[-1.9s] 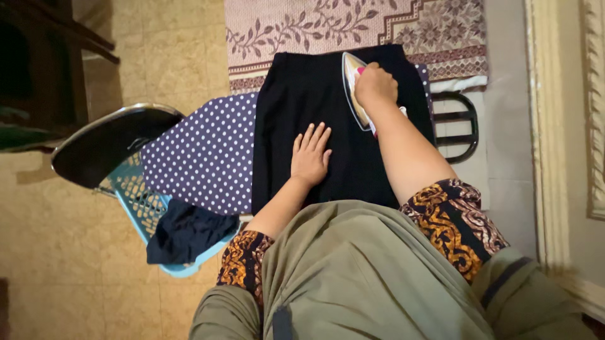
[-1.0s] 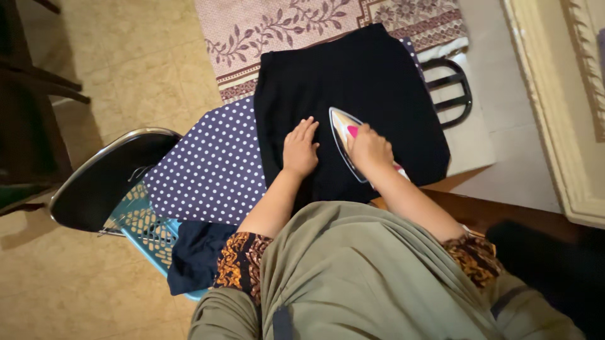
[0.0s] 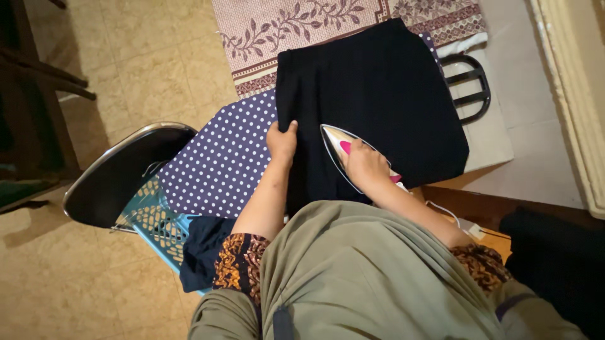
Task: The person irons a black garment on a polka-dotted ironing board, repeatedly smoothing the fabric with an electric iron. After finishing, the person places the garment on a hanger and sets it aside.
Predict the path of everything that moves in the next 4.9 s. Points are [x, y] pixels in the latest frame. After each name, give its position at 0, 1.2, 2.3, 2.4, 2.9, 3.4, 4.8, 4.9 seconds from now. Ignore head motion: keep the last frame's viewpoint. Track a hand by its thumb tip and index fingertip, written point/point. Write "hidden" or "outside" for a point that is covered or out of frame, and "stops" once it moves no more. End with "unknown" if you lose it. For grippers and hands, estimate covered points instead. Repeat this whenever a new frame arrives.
white and pink electric iron: [354, 160] [314, 149] [294, 193] [292, 204] [270, 171] [262, 190] [485, 152] [499, 142]
black skirt: [364, 109] [364, 110] [354, 123] [351, 124] [356, 129] [352, 131] [374, 116] [374, 116]
left hand: [294, 122]/[288, 124] [280, 135]/[276, 136] [266, 176]/[266, 180] [266, 178]/[264, 183] [290, 200]/[283, 205] [269, 201]/[260, 206] [426, 162]/[432, 149] [435, 155]/[442, 141]
right hand: [341, 152]/[357, 150] [321, 140]/[336, 135] [300, 166]/[314, 160] [298, 176]/[313, 170] [281, 139]/[297, 132] [279, 153]/[292, 144] [424, 136]/[438, 134] [434, 129]/[447, 129]

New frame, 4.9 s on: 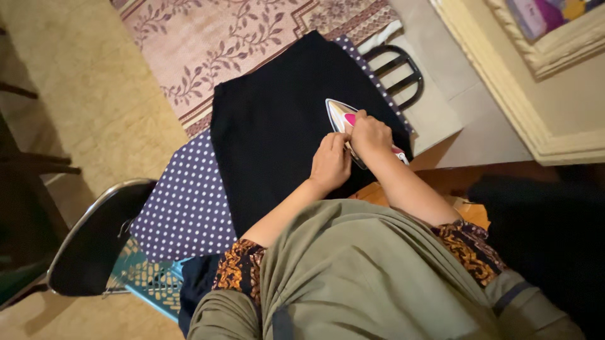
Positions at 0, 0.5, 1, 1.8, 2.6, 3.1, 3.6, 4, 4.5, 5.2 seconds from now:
white and pink electric iron: [357, 132] [395, 68] [414, 42] [408, 50] [413, 61] [413, 61] [413, 61] [413, 61] [413, 61] [409, 75]
black skirt: [298, 130] [298, 130] [298, 130] [301, 117] [301, 122] [317, 117] [297, 108] [306, 104] [304, 111] [289, 115]
left hand: [348, 151]/[349, 137] [362, 125]/[365, 110] [366, 121]/[369, 105] [321, 152]/[313, 134] [316, 155]/[311, 152] [235, 84]/[229, 77] [328, 143]/[332, 123] [335, 157]/[337, 152] [338, 168]/[340, 165] [363, 169]/[374, 148]
right hand: [349, 126]/[362, 122] [382, 77]/[396, 71] [402, 76]/[412, 57] [393, 81]/[414, 65] [372, 125]/[383, 111] [335, 32]/[339, 21] [350, 105]/[351, 93] [371, 125]/[374, 114] [384, 132]/[391, 131] [397, 98]/[416, 84]

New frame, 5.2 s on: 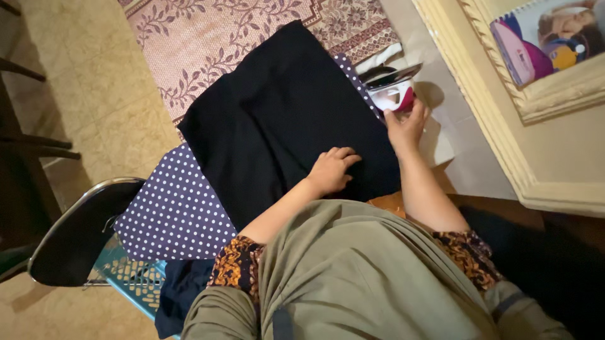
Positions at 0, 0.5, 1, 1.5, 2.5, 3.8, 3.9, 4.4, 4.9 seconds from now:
white and pink electric iron: [391, 90] [348, 85] [316, 132] [290, 75] [320, 77] [274, 132] [276, 146] [262, 117] [267, 141]
black skirt: [284, 127] [284, 127] [284, 127] [284, 127] [284, 127] [284, 127] [284, 127] [284, 127] [295, 108]
left hand: [346, 179]/[358, 159] [297, 148]/[298, 125] [286, 143]/[278, 125] [286, 144]/[276, 125] [304, 148]/[295, 127] [276, 158]/[272, 143] [275, 158]/[271, 144] [253, 154]/[230, 142] [249, 140]/[236, 135]
right hand: [387, 112]/[407, 101] [356, 95]/[372, 90] [318, 130]/[336, 125] [297, 72]/[315, 67] [323, 74]/[341, 70] [283, 130]/[298, 123] [286, 143]/[302, 137] [272, 109]/[289, 104] [289, 140]/[307, 137]

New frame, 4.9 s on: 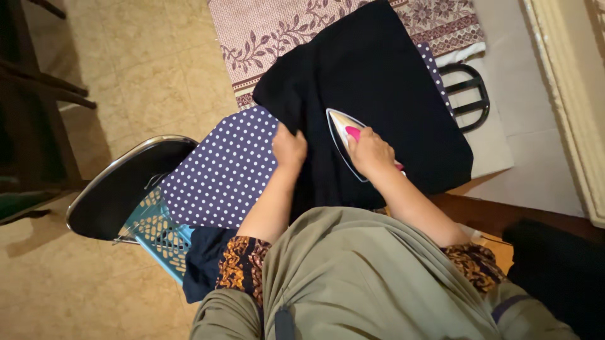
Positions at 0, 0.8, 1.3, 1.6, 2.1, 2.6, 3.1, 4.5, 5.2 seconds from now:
white and pink electric iron: [357, 144] [332, 148] [305, 126] [290, 128] [269, 152] [264, 204] [248, 195] [318, 192] [471, 89]
black skirt: [364, 106] [359, 105] [348, 106] [343, 113] [341, 121] [330, 139] [336, 139] [346, 112] [346, 112]
left hand: [299, 130]/[287, 122] [276, 116]/[268, 117] [255, 114]/[249, 118] [257, 136]/[254, 140] [277, 176]/[267, 184] [251, 192]/[242, 194] [263, 204]/[256, 202] [317, 195]/[317, 182] [431, 151]/[437, 134]
right hand: [348, 137]/[365, 136] [327, 142]/[342, 141] [305, 117]/[322, 116] [294, 112]/[311, 109] [276, 135]/[294, 132] [275, 179]/[292, 174] [262, 168]/[279, 163] [321, 171]/[332, 167] [442, 107]/[454, 97]

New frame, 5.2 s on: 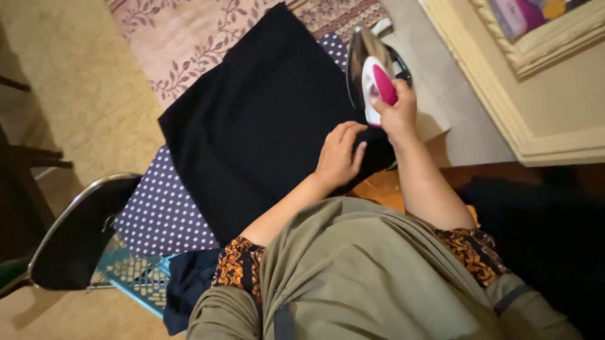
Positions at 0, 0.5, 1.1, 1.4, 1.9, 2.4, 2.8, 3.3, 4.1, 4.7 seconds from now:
white and pink electric iron: [372, 80] [399, 55] [389, 62] [389, 65] [389, 65] [389, 65] [389, 65] [389, 65] [360, 101] [336, 86]
black skirt: [269, 123] [269, 123] [269, 123] [273, 107] [269, 119] [272, 109] [272, 106] [279, 111] [275, 110] [275, 110]
left hand: [364, 145]/[364, 128] [388, 133]/[393, 108] [325, 143]/[323, 122] [299, 149]/[283, 132] [284, 158]/[275, 157] [225, 86]/[211, 82] [334, 172]/[325, 138] [340, 171]/[337, 161] [303, 131]/[291, 114] [301, 134]/[287, 119]
right hand: [372, 99]/[381, 88] [388, 81]/[399, 69] [379, 86]/[398, 72] [354, 117]/[367, 96] [348, 118]/[358, 115] [315, 63]/[320, 31] [356, 110]/[370, 92] [377, 107]/[392, 98] [353, 100]/[372, 97] [327, 80]/[345, 77]

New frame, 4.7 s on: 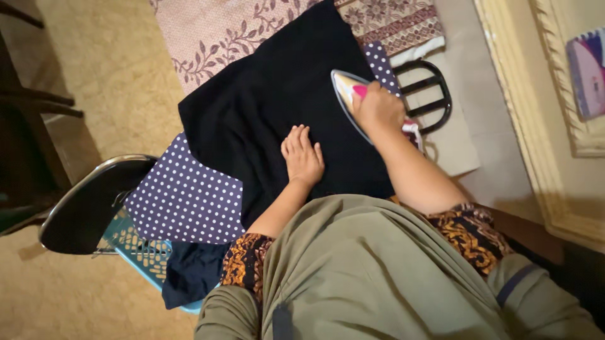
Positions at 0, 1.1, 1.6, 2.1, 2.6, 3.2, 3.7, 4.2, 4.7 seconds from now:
white and pink electric iron: [365, 106] [323, 122] [311, 151] [291, 126] [294, 163] [282, 143] [273, 169] [271, 166] [272, 175]
black skirt: [288, 111] [288, 111] [288, 111] [288, 111] [302, 119] [303, 125] [292, 127] [300, 122] [296, 119]
left hand: [318, 145]/[306, 128] [301, 160]/[291, 142] [286, 163]/[269, 149] [262, 172]/[231, 167] [242, 168]/[234, 159] [234, 166]/[227, 165] [223, 177]/[205, 176] [210, 173]/[213, 178] [228, 129]/[232, 134]
right hand: [354, 95]/[374, 94] [312, 112]/[329, 105] [302, 141]/[317, 134] [284, 112]/[302, 107] [290, 153]/[306, 148] [279, 128]/[296, 124] [268, 156]/[287, 152] [263, 153]/[284, 148] [268, 163]/[289, 160]

